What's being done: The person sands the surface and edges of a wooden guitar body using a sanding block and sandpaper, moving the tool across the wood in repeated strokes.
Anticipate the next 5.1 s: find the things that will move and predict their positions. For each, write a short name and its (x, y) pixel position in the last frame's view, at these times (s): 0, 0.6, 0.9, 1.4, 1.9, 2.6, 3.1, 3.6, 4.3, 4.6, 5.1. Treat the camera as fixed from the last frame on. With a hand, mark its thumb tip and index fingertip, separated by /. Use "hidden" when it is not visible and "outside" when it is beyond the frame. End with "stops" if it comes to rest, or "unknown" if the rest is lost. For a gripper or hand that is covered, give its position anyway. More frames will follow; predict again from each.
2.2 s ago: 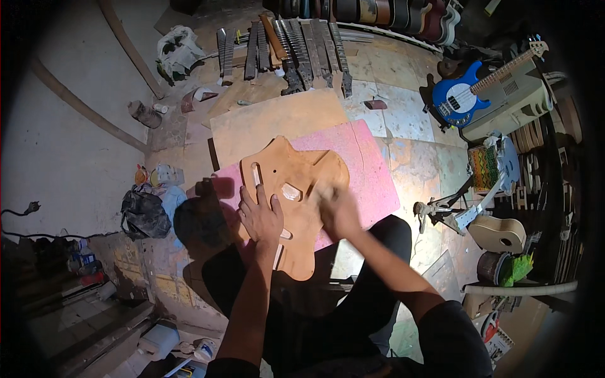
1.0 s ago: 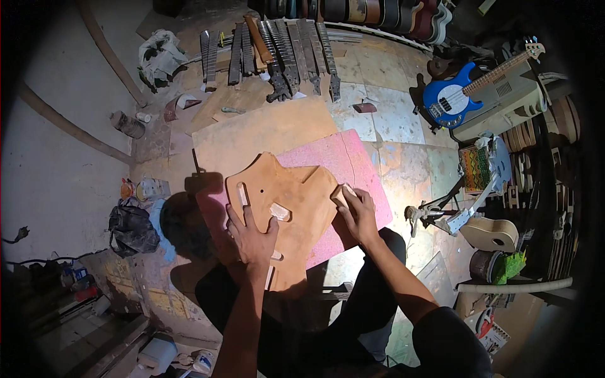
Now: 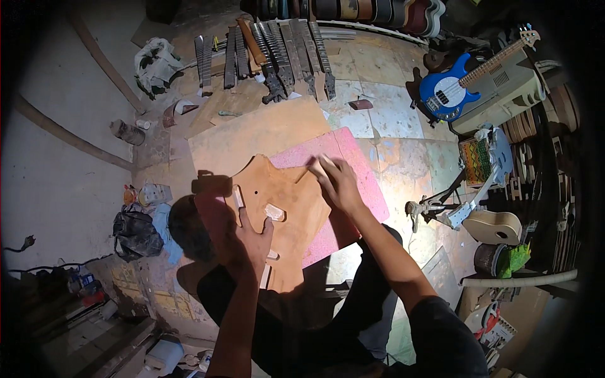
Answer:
sanding block wrapped in sandpaper: (321, 167) (332, 182) (337, 193) (328, 173) (318, 162) (322, 168) (326, 170) (333, 192) (326, 179) (327, 163) (352, 215)
left hand: (269, 222)/(243, 210) (267, 223)/(239, 210) (260, 221)/(234, 209) (270, 222)/(243, 210) (270, 222)/(243, 208) (269, 222)/(244, 210) (271, 222)/(245, 210) (261, 223)/(235, 210) (262, 222)/(237, 209) (270, 221)/(253, 210) (293, 218)/(277, 204)
right hand: (321, 179)/(321, 158) (331, 193)/(332, 174) (333, 203)/(334, 181) (327, 185)/(327, 165) (318, 174)/(315, 156) (320, 179)/(322, 158) (326, 183)/(328, 162) (331, 204)/(333, 184) (325, 191)/(327, 172) (325, 173)/(327, 154) (365, 205)/(348, 194)

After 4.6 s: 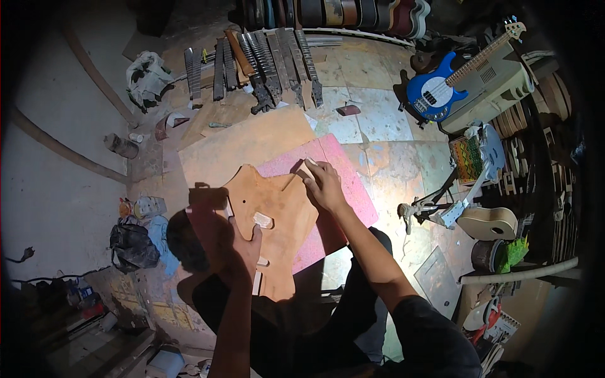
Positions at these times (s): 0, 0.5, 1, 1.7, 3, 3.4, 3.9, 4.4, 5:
sanding block wrapped in sandpaper: (308, 169) (335, 218) (340, 211) (340, 210) (299, 167) (291, 172) (283, 208) (289, 226) (271, 190)
left hand: (256, 229)/(238, 220) (278, 225)/(262, 213) (307, 208)/(297, 182) (310, 218)/(300, 189) (253, 221)/(233, 197) stops
right hand: (307, 179)/(308, 160) (347, 208)/(330, 199) (351, 201)/(336, 193) (352, 201)/(339, 193) (300, 180)/(297, 162) (292, 189)/(288, 172) (282, 223)/(278, 205) (289, 239)/(281, 224) (274, 205)/(268, 186)

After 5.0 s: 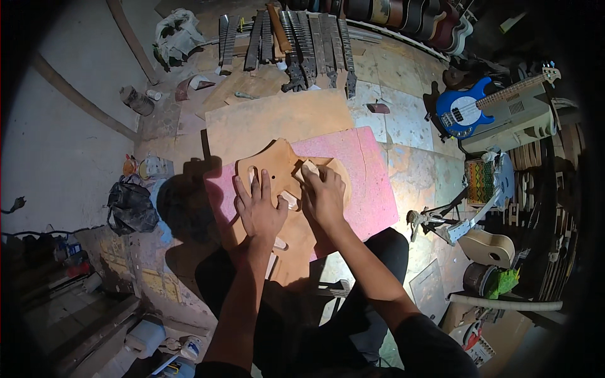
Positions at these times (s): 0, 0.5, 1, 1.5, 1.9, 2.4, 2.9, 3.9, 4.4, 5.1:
sanding block wrapped in sandpaper: (308, 171) (312, 189) (318, 222) (313, 227) (306, 239) (300, 242) (320, 206) (347, 180) (335, 210) (353, 186)
right hand: (307, 187)/(306, 167) (310, 205)/(308, 184) (314, 236)/(312, 218) (311, 242)/(307, 224) (304, 253)/(298, 238) (301, 256)/(298, 241) (316, 221)/(313, 204) (337, 201)/(342, 182) (328, 225)/(333, 208) (348, 204)/(352, 184)

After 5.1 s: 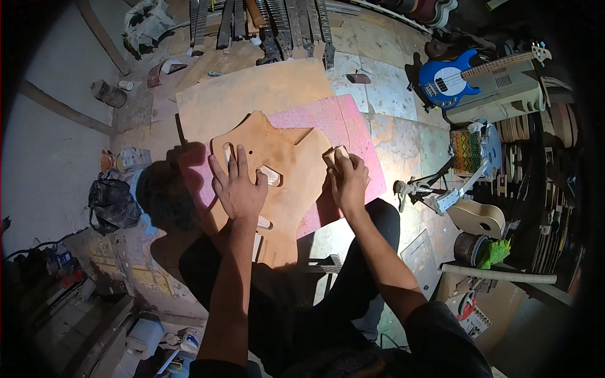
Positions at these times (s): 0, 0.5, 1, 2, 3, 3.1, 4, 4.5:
sanding block wrapped in sandpaper: (337, 157) (315, 202) (337, 165) (334, 172) (326, 183) (325, 183) (349, 195) (352, 194)
right hand: (334, 176)/(337, 155) (316, 220)/(311, 199) (333, 185)/(335, 163) (330, 189)/(331, 169) (323, 198)/(323, 179) (323, 198)/(319, 180) (364, 186)/(348, 172) (367, 185)/(350, 173)

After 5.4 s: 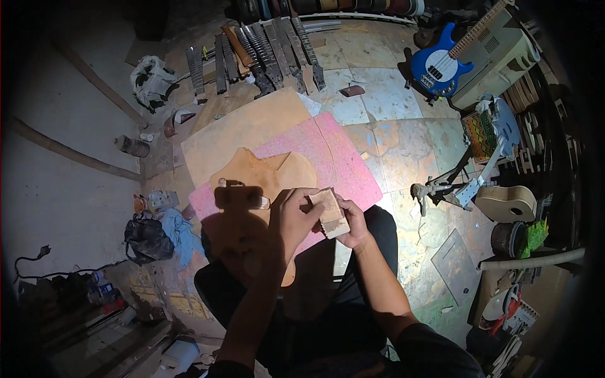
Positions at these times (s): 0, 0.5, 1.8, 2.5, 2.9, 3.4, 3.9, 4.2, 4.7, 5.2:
sanding block wrapped in sandpaper: (329, 213) (327, 216) (309, 227) (309, 222) (310, 235) (292, 180) (288, 197) (282, 197) (281, 195) (306, 174)
left hand: (324, 204)/(318, 196) (314, 204)/(302, 203) (281, 213)/(284, 214) (296, 218)/(295, 218) (296, 238)/(288, 232) (248, 209)/(219, 199) (251, 208)/(220, 198) (250, 208)/(219, 199) (251, 207)/(221, 197) (253, 205)/(224, 195)
right hand: (339, 198)/(321, 194) (342, 191)/(317, 199) (328, 202)/(304, 210) (323, 204)/(303, 208) (314, 225)/(294, 215) (291, 196)/(287, 175) (287, 212)/(284, 194) (285, 212)/(277, 196) (285, 209)/(278, 190) (308, 188)/(307, 169)

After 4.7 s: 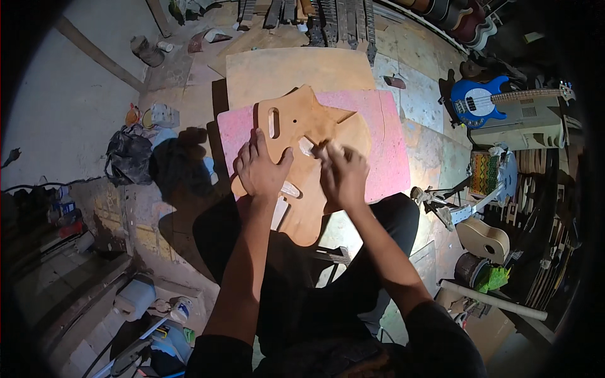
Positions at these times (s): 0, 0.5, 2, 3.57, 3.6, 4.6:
sanding block wrapped in sandpaper: (330, 150) (358, 139) (312, 180) (305, 111) (305, 113) (338, 151)
right hand: (327, 166)/(330, 144) (354, 153)/(361, 135) (309, 195)/(307, 178) (309, 137)/(306, 115) (305, 130)/(301, 108) (339, 168)/(332, 150)

